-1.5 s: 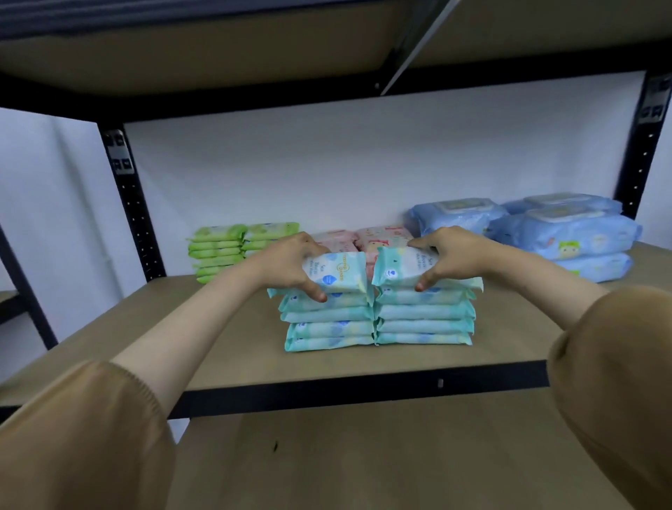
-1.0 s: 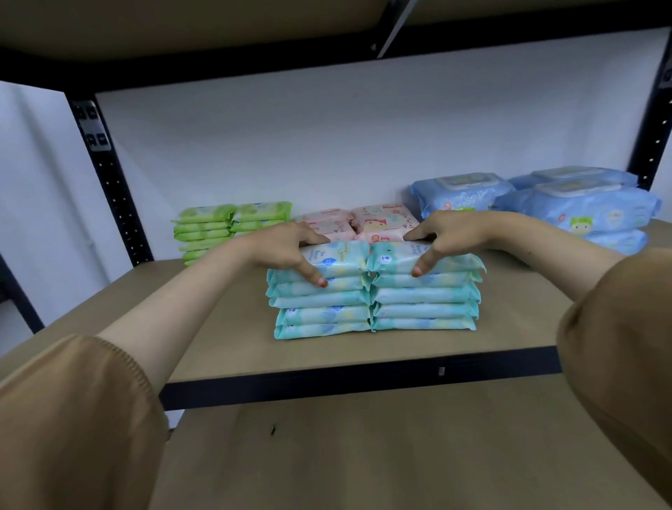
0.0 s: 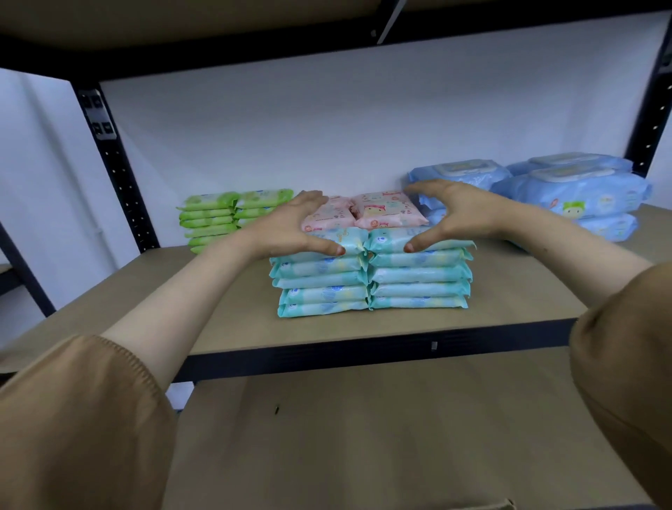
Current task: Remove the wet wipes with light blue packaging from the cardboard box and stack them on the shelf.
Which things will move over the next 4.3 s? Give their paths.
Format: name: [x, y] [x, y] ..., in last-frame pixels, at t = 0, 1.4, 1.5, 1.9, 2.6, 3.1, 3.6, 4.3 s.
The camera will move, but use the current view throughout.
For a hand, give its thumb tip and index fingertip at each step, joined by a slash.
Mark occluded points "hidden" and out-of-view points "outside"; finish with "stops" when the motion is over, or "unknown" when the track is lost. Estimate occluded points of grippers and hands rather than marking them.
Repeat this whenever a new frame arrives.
left hand: [340, 249]/[330, 193] outside outside outside outside outside outside outside/[376, 452]
right hand: [403, 245]/[401, 182] outside outside outside outside outside outside outside/[497, 484]

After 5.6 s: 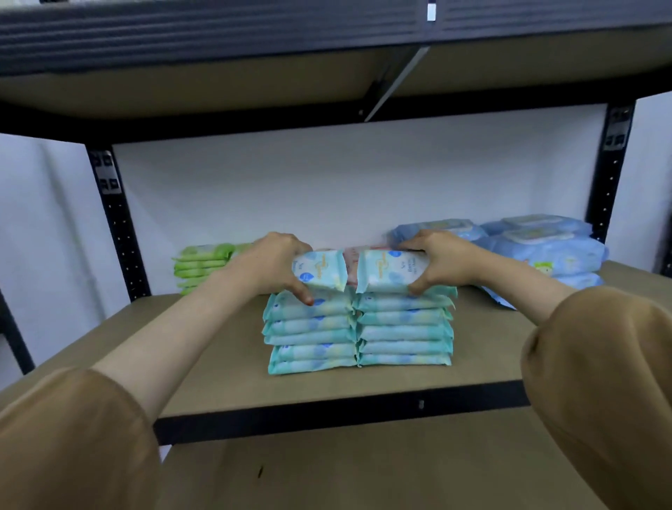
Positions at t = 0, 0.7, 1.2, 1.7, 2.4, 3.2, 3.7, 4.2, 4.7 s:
light blue wet wipes pack: [313, 305] [313, 305] [313, 305] [313, 305] [327, 313] [288, 313] [187, 321] [164, 322] [162, 322]
light blue wet wipes pack: [404, 302] [404, 302] [404, 302] [404, 302] [400, 307] [358, 305] [262, 307] [240, 307] [231, 310]
light blue wet wipes pack: [315, 270] [317, 288] [320, 290] [321, 288] [324, 293] [288, 295] [186, 303] [160, 305] [159, 304]
light blue wet wipes pack: [397, 270] [395, 285] [398, 286] [400, 285] [400, 288] [357, 287] [259, 291] [237, 290] [232, 291]
stack of light blue wet wipes: [312, 345] [312, 345] [312, 345] [312, 345] [324, 345] [286, 343] [185, 352] [161, 354] [162, 352]
stack of light blue wet wipes: [405, 338] [405, 338] [405, 338] [405, 338] [403, 340] [362, 336] [266, 336] [244, 336] [237, 339]
left hand: [316, 303]/[306, 266] [322, 313]/[324, 268] [325, 308]/[326, 268] [330, 321]/[327, 257] [313, 407]/[309, 306] [272, 392]/[275, 301] [171, 398]/[173, 311] [151, 398]/[152, 312] [149, 398]/[154, 309]
right hand: [408, 292]/[399, 257] [401, 299]/[386, 271] [403, 300]/[388, 271] [404, 312]/[397, 256] [422, 354]/[399, 270] [380, 345]/[357, 274] [283, 343]/[261, 279] [262, 342]/[231, 274] [253, 374]/[245, 296]

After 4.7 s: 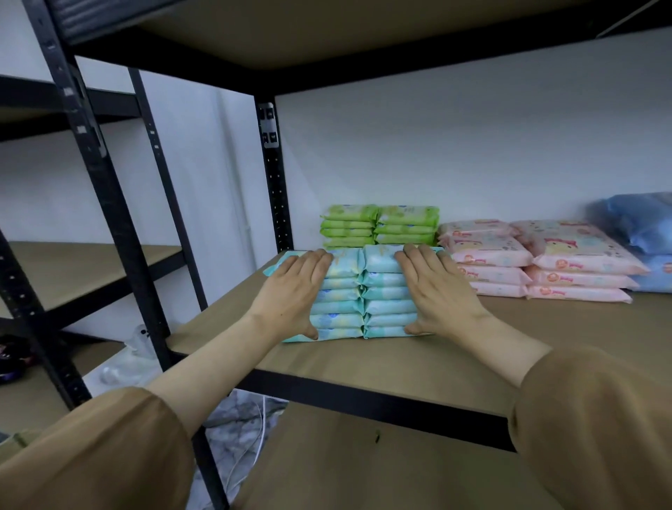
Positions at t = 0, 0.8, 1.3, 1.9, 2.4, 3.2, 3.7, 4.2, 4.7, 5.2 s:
light blue wet wipes pack: [332, 283] [346, 240] [347, 238] [341, 237] stops
light blue wet wipes pack: [391, 280] [385, 240] [387, 236] [394, 237] stops
light blue wet wipes pack: [330, 263] [347, 227] [348, 225] [342, 224] stops
light blue wet wipes pack: [393, 259] [388, 225] [390, 222] [396, 223] stops
stack of light blue wet wipes: [329, 314] [342, 261] stops
stack of light blue wet wipes: [395, 312] [387, 263] [388, 261] stops
left hand: [311, 356]/[316, 266] [329, 279]/[337, 223] [336, 276]/[345, 217] [338, 272]/[343, 215] [348, 268]/[347, 210] [393, 294]/[383, 227] [473, 305]/[476, 247] [472, 298]/[469, 246] [516, 313]/[492, 252] outside/[518, 452]
right hand: [415, 357]/[410, 266] [396, 290]/[400, 235] [401, 270]/[395, 215] [399, 272]/[396, 213] [385, 274]/[389, 211] [415, 287]/[438, 209] [498, 303]/[531, 225] [510, 306]/[542, 231] [561, 327]/[631, 250] outside

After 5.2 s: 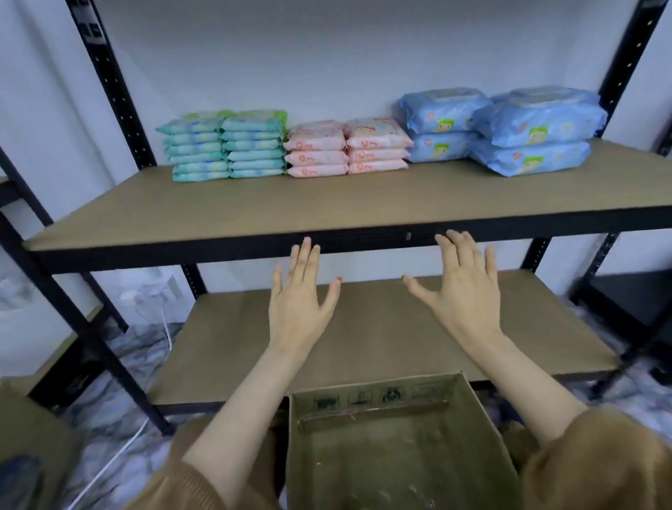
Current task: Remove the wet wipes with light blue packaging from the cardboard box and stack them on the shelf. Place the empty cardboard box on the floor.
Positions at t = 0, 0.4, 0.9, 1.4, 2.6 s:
open cardboard box: [397, 463] [397, 463] [400, 464] [548, 479] outside
left hand: [340, 278]/[315, 240] [314, 414]/[293, 392] [299, 479]/[297, 494] [412, 414]/[402, 418] [579, 393]/[585, 389]
right hand: [405, 275]/[442, 247] [443, 404]/[472, 375] [533, 508]/[529, 503] outside outside

